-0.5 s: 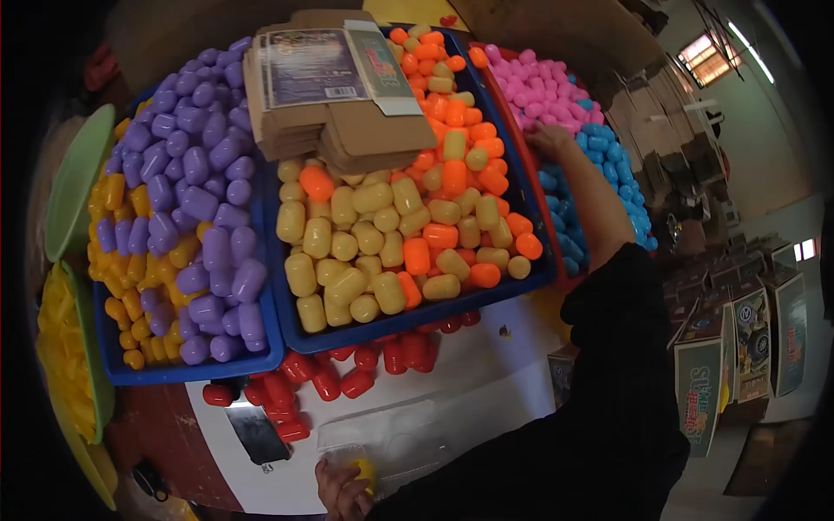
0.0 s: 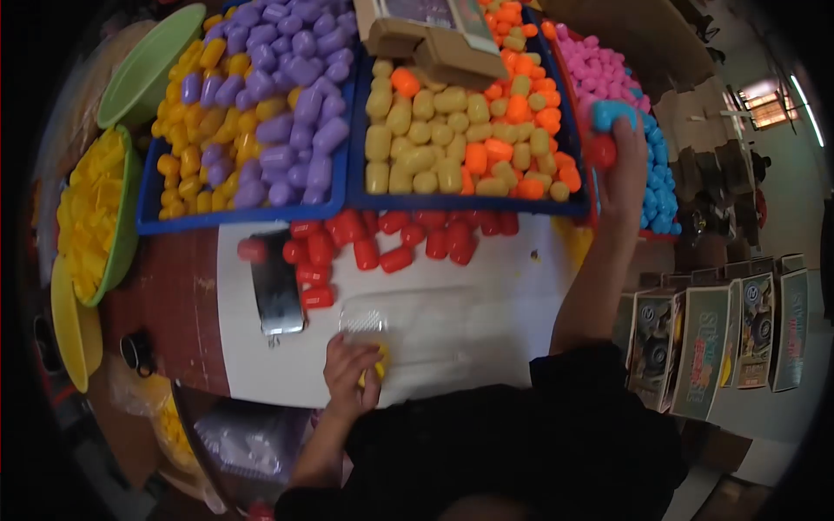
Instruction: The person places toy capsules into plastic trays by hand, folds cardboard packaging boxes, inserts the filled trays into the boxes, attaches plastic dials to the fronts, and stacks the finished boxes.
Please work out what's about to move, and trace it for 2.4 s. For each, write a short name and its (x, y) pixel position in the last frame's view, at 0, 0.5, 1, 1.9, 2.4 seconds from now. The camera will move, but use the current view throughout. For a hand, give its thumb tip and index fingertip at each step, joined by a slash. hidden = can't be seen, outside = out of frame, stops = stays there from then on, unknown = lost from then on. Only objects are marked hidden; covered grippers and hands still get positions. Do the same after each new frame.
blue toy capsule: (612, 116) (402, 363) (404, 358) (405, 371) (410, 369)
pink toy capsule: (586, 112) (423, 347) (427, 354) (427, 367) (432, 364)
red toy capsule: (601, 151) (441, 350) (448, 357) (449, 365) (454, 365)
left hand: (370, 365)/(378, 357) (369, 361)/(372, 355) (373, 359)/(378, 352) (375, 361)/(375, 350) (230, 158)/(208, 141)
right hand: (612, 119)/(602, 107) (422, 366)/(414, 340) (415, 338)/(406, 329) (422, 358)/(405, 345) (463, 397)/(451, 337)

